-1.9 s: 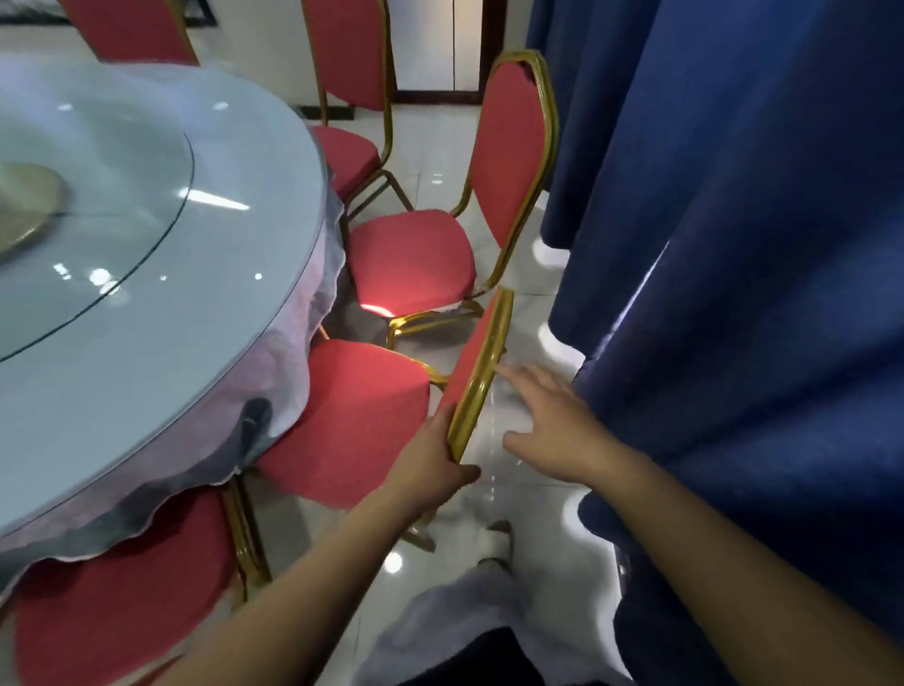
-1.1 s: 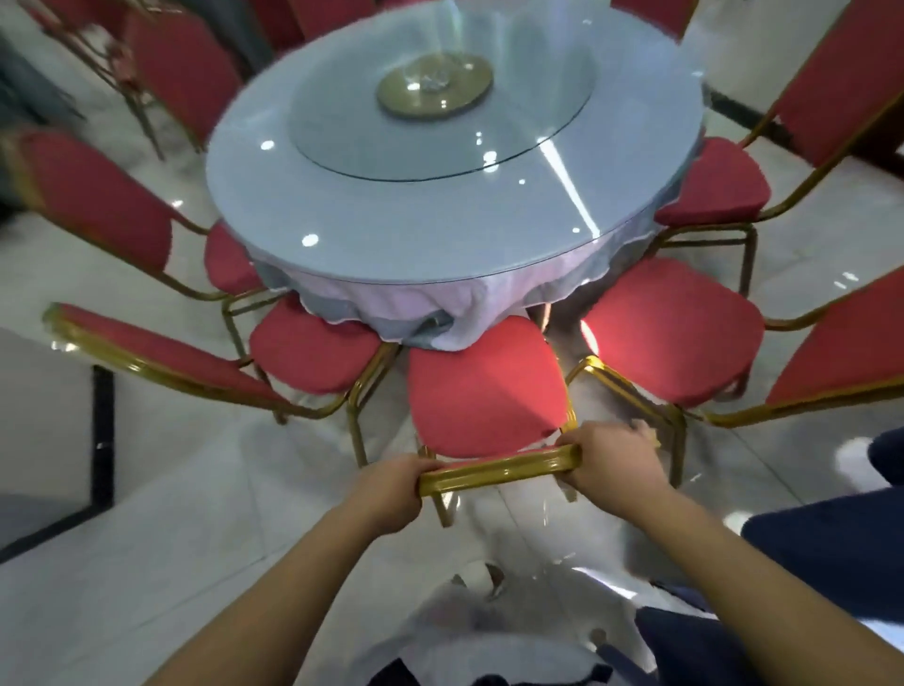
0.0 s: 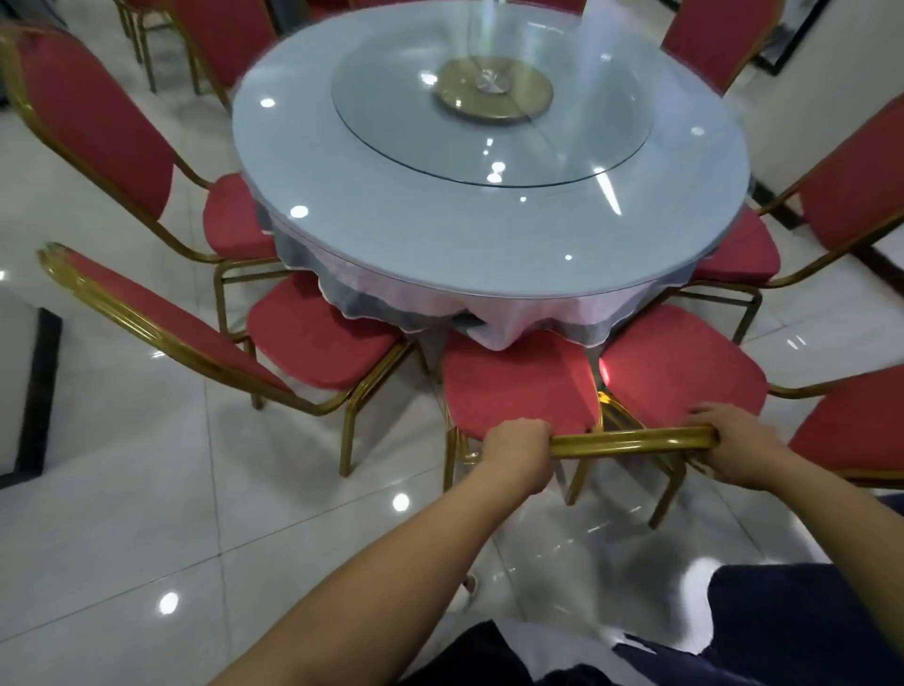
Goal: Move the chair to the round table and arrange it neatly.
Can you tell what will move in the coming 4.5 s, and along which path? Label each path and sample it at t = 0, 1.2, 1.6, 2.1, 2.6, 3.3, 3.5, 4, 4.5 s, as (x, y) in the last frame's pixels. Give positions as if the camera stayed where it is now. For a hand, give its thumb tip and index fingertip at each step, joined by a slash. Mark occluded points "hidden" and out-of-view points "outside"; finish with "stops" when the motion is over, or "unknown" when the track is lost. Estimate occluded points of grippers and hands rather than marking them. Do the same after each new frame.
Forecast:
red padded chair with gold frame: (551, 403) (515, 397) stops
red padded chair with gold frame: (727, 382) (727, 382) (727, 382) (727, 382) (727, 382) (727, 382) (765, 409) (750, 395) (715, 361)
left hand: (530, 454)/(543, 449) (549, 452)/(537, 432) (704, 377)/(717, 371) (891, 430)/(903, 415) outside outside outside outside outside
right hand: (688, 452)/(671, 437) (732, 566)/(736, 517) (874, 507)/(873, 474) outside outside outside outside outside outside

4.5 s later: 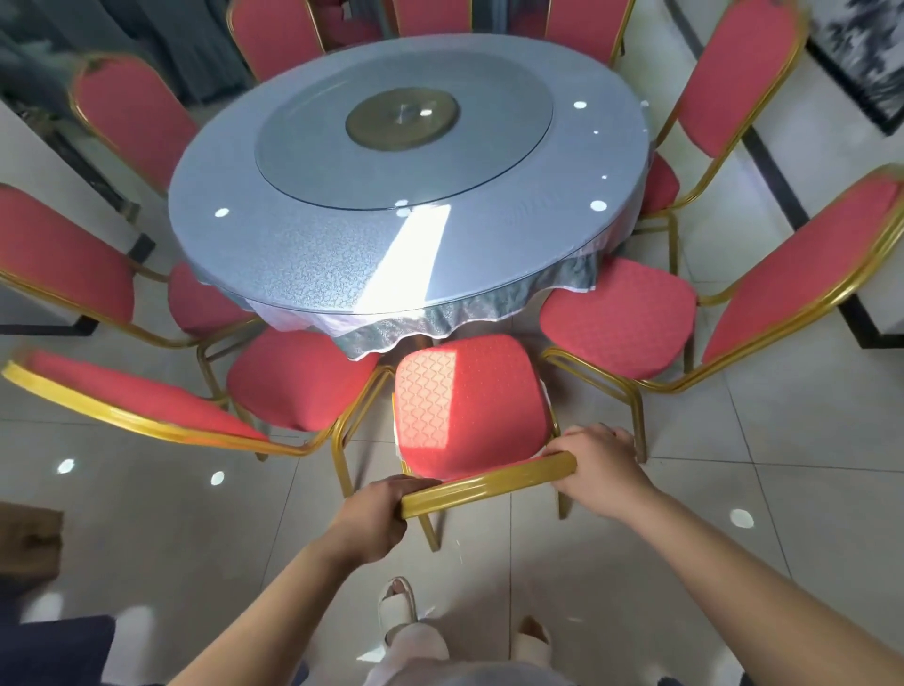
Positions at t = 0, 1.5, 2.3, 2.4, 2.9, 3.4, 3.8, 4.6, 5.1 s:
red padded chair with gold frame: (473, 431) (463, 380) (463, 380) (463, 380) (463, 380) hidden hidden hidden hidden
left hand: (392, 514)/(447, 479) (504, 379)/(484, 317) (857, 313)/(822, 260) (881, 279)/(838, 236) outside outside outside outside outside
right hand: (547, 469)/(536, 459) (615, 366)/(623, 318) outside outside outside outside outside outside outside

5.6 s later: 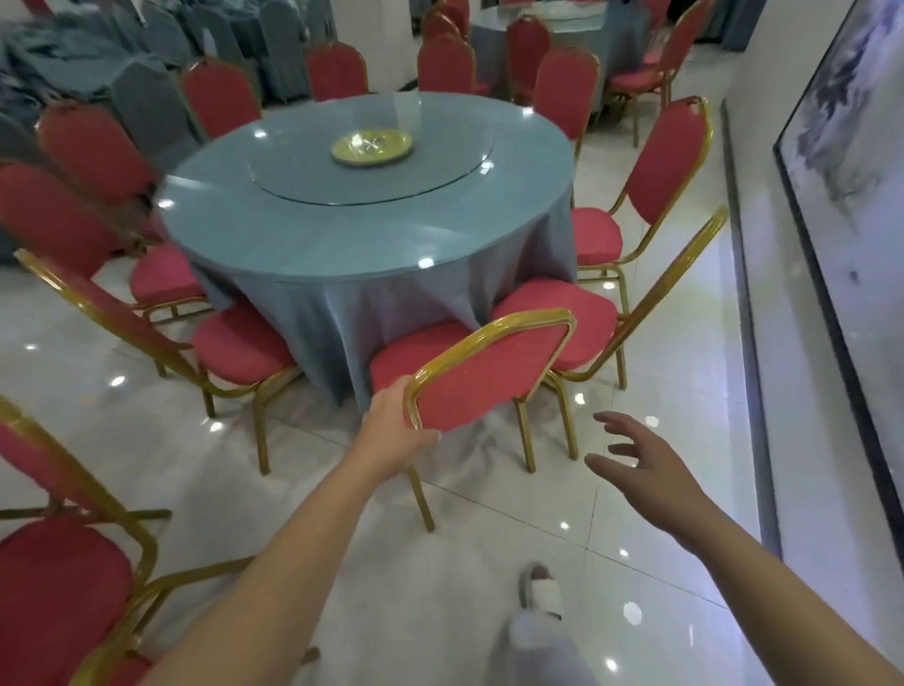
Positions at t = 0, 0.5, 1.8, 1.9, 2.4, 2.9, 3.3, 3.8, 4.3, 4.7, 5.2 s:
red padded chair with gold frame: (466, 375) (454, 372) (390, 377) (390, 377) (378, 379) stops
red padded chair with gold frame: (586, 322) (586, 322) (586, 322) (586, 322) (586, 322) (586, 322) (586, 322) (596, 311) (601, 332) (572, 320) (556, 315)
left hand: (443, 437)/(423, 381) (424, 382)/(428, 383) (281, 364)/(282, 362) (281, 365)/(287, 362) (464, 292)/(454, 267) (668, 284)/(654, 259) (742, 230)/(731, 212) (728, 232)/(722, 204) (693, 287)/(695, 264) (648, 273)/(649, 260) (620, 265)/(621, 260)
right hand: (585, 455)/(590, 415) (526, 340)/(521, 328) (407, 349)/(404, 347) (407, 346)/(404, 344) (505, 294)/(504, 278) (727, 279)/(735, 256) (781, 224)/(791, 203) (734, 222)/(716, 201) (742, 258)/(733, 247) (697, 245)/(688, 243) (674, 237)/(668, 233)

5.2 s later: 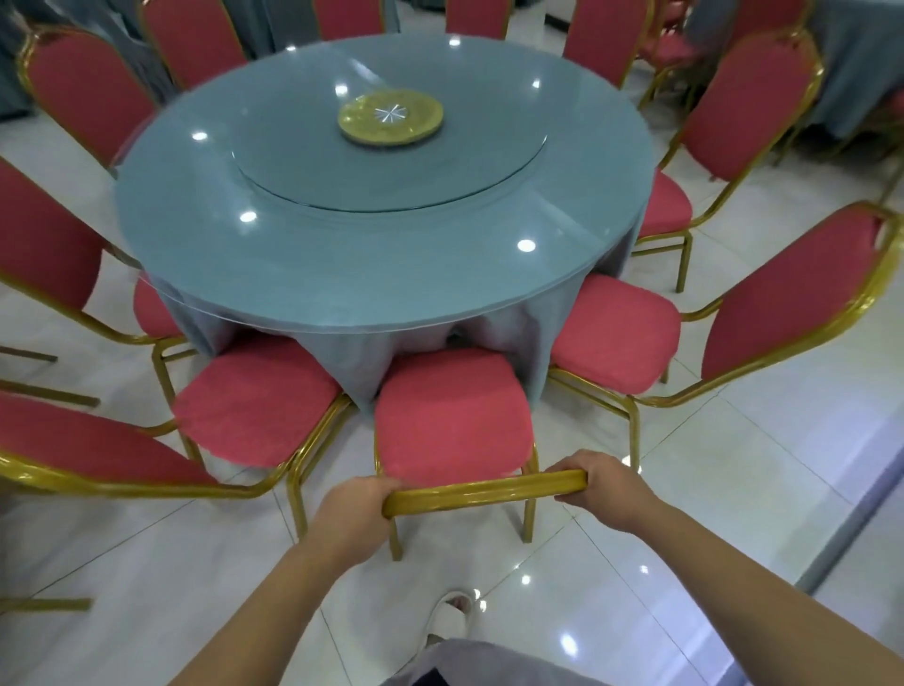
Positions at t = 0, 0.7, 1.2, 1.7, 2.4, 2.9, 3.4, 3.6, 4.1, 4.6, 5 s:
red padded chair with gold frame: (459, 441) (553, 412) stops
red padded chair with gold frame: (671, 328) (671, 328) (671, 328) (694, 306) (682, 314) (738, 345) (700, 336) (680, 326) (662, 324) (456, 417) (456, 417)
left hand: (376, 510)/(412, 491) (678, 406)/(679, 379) outside/(887, 267) (903, 277)/(881, 239) (853, 299)/(833, 278) outside (902, 337)/(882, 322) (856, 322)/(857, 313) (836, 321)/(796, 292) outside outside/(888, 100)
right hand: (551, 497)/(545, 483) (781, 430)/(802, 393) outside outside (862, 224)/(844, 235) outside outside/(898, 269) (882, 237)/(890, 248) (869, 248)/(824, 221) outside outside

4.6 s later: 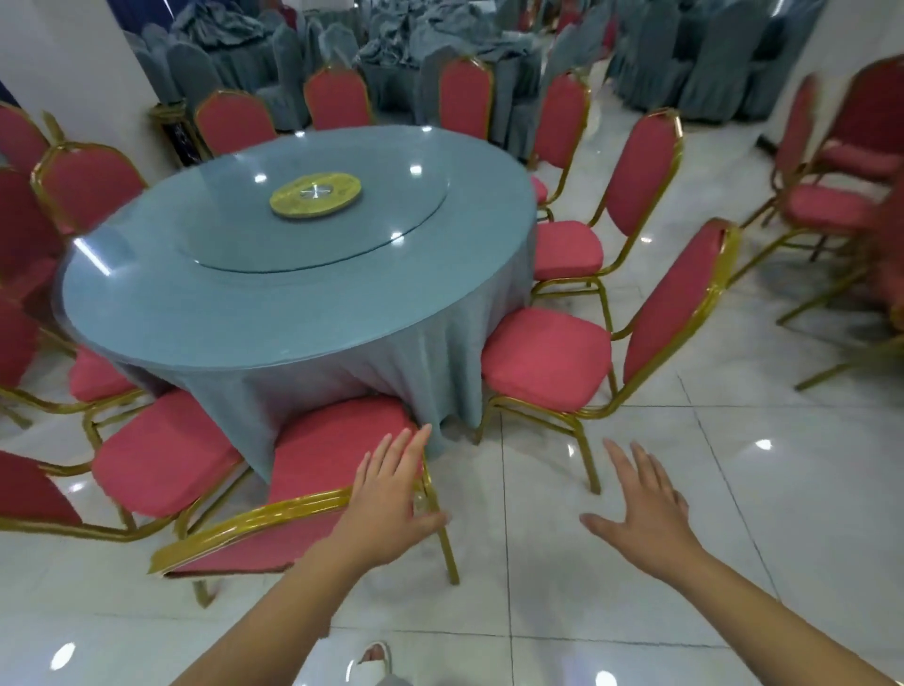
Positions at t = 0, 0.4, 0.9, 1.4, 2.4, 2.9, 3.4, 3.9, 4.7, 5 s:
red padded chair with gold frame: (593, 351) (593, 351) (593, 351) (595, 342) (583, 415) (538, 371) stops
left hand: (449, 511)/(427, 423) (615, 429)/(600, 357) (752, 280)/(702, 262) (711, 311)/(702, 301) (706, 424)/(692, 405) (634, 352)/(639, 352) (669, 275)/(646, 282) (738, 209)/(716, 204) (687, 143)/(670, 143) (680, 153)/(669, 151)
right hand: (580, 510)/(613, 437) (715, 453)/(775, 394) (819, 333)/(853, 302) (774, 287)/(773, 259) (751, 359)/(721, 340) (677, 289)/(662, 293) (701, 274)/(685, 254) (786, 192)/(779, 179) (739, 116)/(733, 108) (705, 122)/(691, 110)

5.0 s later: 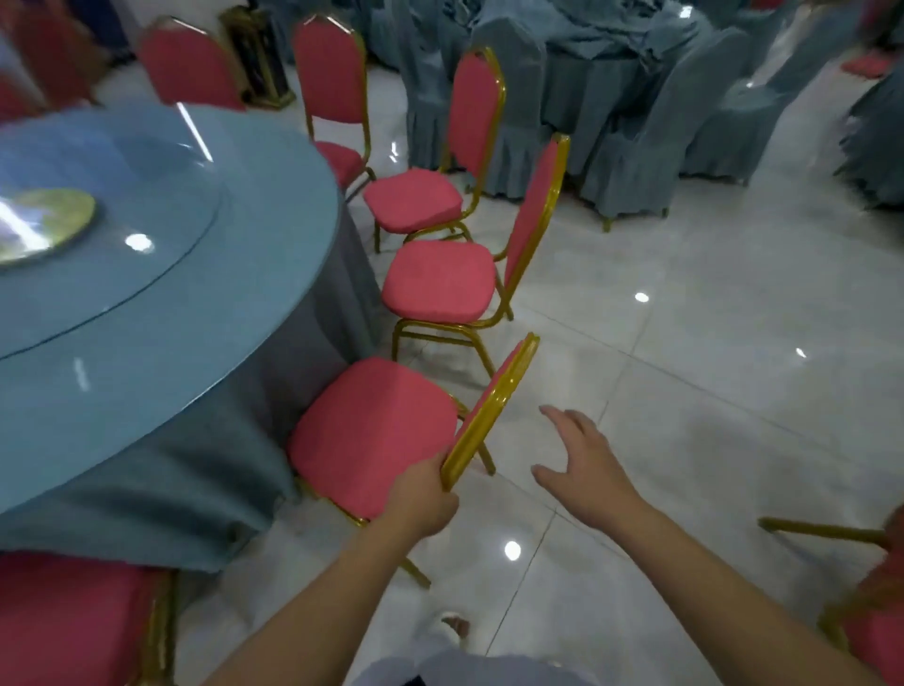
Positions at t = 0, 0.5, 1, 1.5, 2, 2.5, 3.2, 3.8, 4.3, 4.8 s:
red padded chair with gold frame: (407, 438) (391, 543) (351, 539) (318, 494) (309, 472) stops
red padded chair with gold frame: (477, 269) (477, 269) (477, 269) (477, 269) (477, 269) (477, 269) (477, 269) (495, 236) (511, 227) (483, 231)
left hand: (449, 492)/(458, 460) outside/(421, 679) outside/(361, 682) (291, 632)/(302, 604) (309, 509)/(309, 503) (478, 334)/(480, 322) (580, 197)/(546, 185) (562, 200)/(542, 181) (574, 214)/(559, 195) (533, 250)/(517, 240)
right hand: (531, 466)/(541, 406) (531, 578)/(508, 563) (483, 525)/(465, 542) (420, 451)/(409, 466) (420, 454)/(403, 406) (566, 325)/(567, 306) (613, 177)/(606, 166) (559, 157)/(542, 154) (568, 168)/(554, 171) (522, 187)/(524, 190)

